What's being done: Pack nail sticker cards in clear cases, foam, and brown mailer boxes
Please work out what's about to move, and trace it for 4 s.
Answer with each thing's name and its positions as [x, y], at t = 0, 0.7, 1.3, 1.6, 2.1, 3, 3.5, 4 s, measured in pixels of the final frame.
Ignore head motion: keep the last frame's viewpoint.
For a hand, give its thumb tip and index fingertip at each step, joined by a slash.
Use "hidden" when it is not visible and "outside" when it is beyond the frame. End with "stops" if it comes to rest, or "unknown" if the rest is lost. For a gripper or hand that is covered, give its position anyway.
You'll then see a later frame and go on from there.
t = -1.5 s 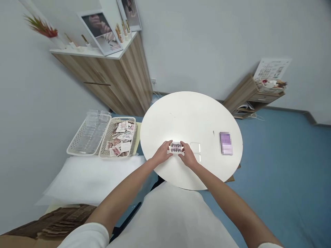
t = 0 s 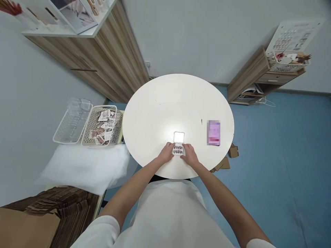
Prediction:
nail sticker card: [178, 149] [178, 150] [176, 151] [172, 156] [164, 162] [172, 157] [174, 156] [153, 148]
clear hinged plastic case: [178, 144] [178, 144] [176, 147] [173, 150] [166, 153] [173, 155] [174, 154] [154, 148]
left hand: [173, 156]/[176, 144] [174, 154]/[172, 147] [172, 150]/[173, 150] [167, 155]/[168, 153] [158, 159]/[162, 156] [169, 159]/[169, 156] [167, 155]/[168, 152] [151, 152]/[150, 147]
right hand: [182, 156]/[182, 145] [183, 155]/[184, 146] [181, 155]/[183, 148] [178, 158]/[181, 149] [174, 145]/[174, 140] [177, 157]/[180, 149] [177, 155]/[179, 149] [158, 155]/[161, 143]

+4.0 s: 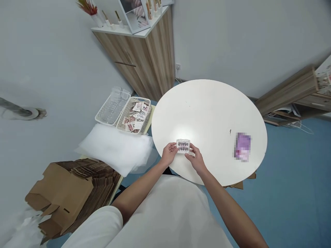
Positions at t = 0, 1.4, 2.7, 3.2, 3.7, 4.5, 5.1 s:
nail sticker card: [183, 146] [159, 121] stops
clear hinged plastic case: [183, 146] [160, 121] stops
white foam sheet: [116, 147] [116, 147] [116, 147] [111, 146] [108, 147] [169, 142] [196, 151]
left hand: [178, 149]/[177, 145] [157, 128]/[155, 121] [111, 147]/[114, 147] [113, 149]/[115, 149] [113, 151]/[116, 151] [161, 147]/[159, 144] [183, 154]/[182, 150]
right hand: [187, 154]/[190, 144] [156, 130]/[164, 122] [123, 151]/[125, 140] [118, 161]/[113, 152] [112, 146]/[113, 143] [186, 147]/[184, 141] [212, 162]/[210, 154]

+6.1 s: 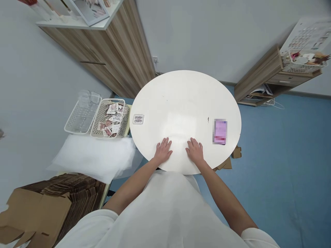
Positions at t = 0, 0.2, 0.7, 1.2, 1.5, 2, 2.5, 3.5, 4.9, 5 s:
nail sticker card: [138, 119] [138, 119] [138, 119] [152, 128] [161, 134] [178, 145] [177, 149] [175, 156] hidden hidden
clear hinged plastic case: [138, 119] [138, 119] [138, 119] [138, 121] [146, 124] [178, 144] [179, 144] [175, 156] [174, 147] [173, 147]
white foam sheet: [179, 141] [179, 141] [179, 141] [179, 141] [179, 141] [179, 141] [179, 141] [175, 143] [172, 141] [171, 140]
left hand: [171, 151]/[172, 142] [171, 151]/[172, 142] [143, 136]/[141, 129] [135, 130]/[135, 122] [141, 136]/[143, 127] [171, 156]/[175, 147] [172, 157]/[173, 147] [168, 159]/[173, 156] [165, 144]/[165, 146] [162, 144]/[163, 142]
right hand: [188, 148]/[187, 143] [187, 147]/[187, 143] [159, 136]/[160, 131] [138, 129]/[143, 121] [147, 134]/[150, 127] [184, 156]/[183, 147] [181, 158]/[179, 146] [176, 165]/[177, 153] [180, 144]/[179, 145] [180, 144]/[178, 144]

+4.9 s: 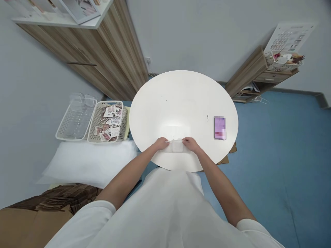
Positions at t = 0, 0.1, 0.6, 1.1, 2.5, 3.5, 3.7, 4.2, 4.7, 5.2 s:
white foam sheet: [174, 140] [174, 139] [175, 140] [175, 140] [177, 143] [172, 141] [177, 142] [177, 142] [178, 144] [174, 147]
left hand: [169, 143]/[169, 146] [165, 144]/[166, 142] [176, 153]/[179, 144] [176, 152]/[179, 144] [175, 165]/[181, 155] [163, 148]/[162, 148] [169, 151]/[168, 152] [174, 158]/[175, 155] [173, 154]/[176, 146] [171, 163]/[174, 150]
right hand: [184, 142]/[182, 143] [183, 142]/[181, 143] [183, 140]/[183, 140] [189, 151]/[194, 148] [183, 152]/[183, 147] [174, 153]/[175, 146] [174, 153]/[175, 147] [177, 150]/[179, 146] [177, 153]/[183, 142] [177, 162]/[176, 149]

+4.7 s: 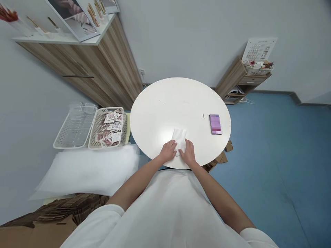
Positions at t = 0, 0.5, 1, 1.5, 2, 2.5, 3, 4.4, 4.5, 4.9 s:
white foam sheet: [179, 142] [176, 145] [175, 146] [175, 146] [175, 146] [173, 144] [144, 130] [139, 126] stops
left hand: [175, 152]/[177, 145] [174, 161]/[176, 148] [173, 153]/[174, 149] [172, 152]/[173, 145] [175, 154]/[170, 146] [170, 149]/[167, 144] [142, 136]/[139, 131] [147, 154]/[145, 149] [149, 157]/[148, 152] [140, 172]/[138, 167]
right hand: [179, 150]/[183, 140] [179, 159]/[177, 147] [181, 150]/[178, 150] [181, 146]/[180, 142] [180, 156]/[180, 147] [176, 151]/[175, 145] [145, 137]/[148, 131] [158, 150]/[160, 142] [161, 153]/[161, 147] [152, 163]/[151, 160]

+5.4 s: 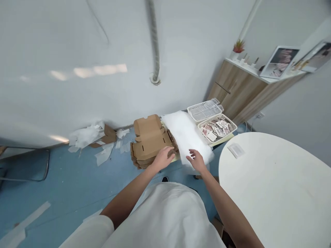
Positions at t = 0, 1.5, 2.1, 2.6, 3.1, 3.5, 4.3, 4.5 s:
brown cardboard mailer box: [150, 138] [152, 135] [157, 139] [192, 143] [260, 188] [264, 210] [275, 206] [275, 202]
left hand: [175, 155]/[175, 149] [148, 151]/[149, 153] [158, 160]/[160, 159] [176, 144]/[167, 131] [230, 177]/[229, 173] [240, 188]/[241, 185] [250, 185]/[250, 183] [250, 186]/[250, 177]
right hand: [188, 157]/[189, 151] [157, 163]/[159, 155] [174, 147]/[173, 142] [213, 161]/[212, 150] [287, 228]/[282, 216] outside/[279, 244] outside [283, 247]/outside

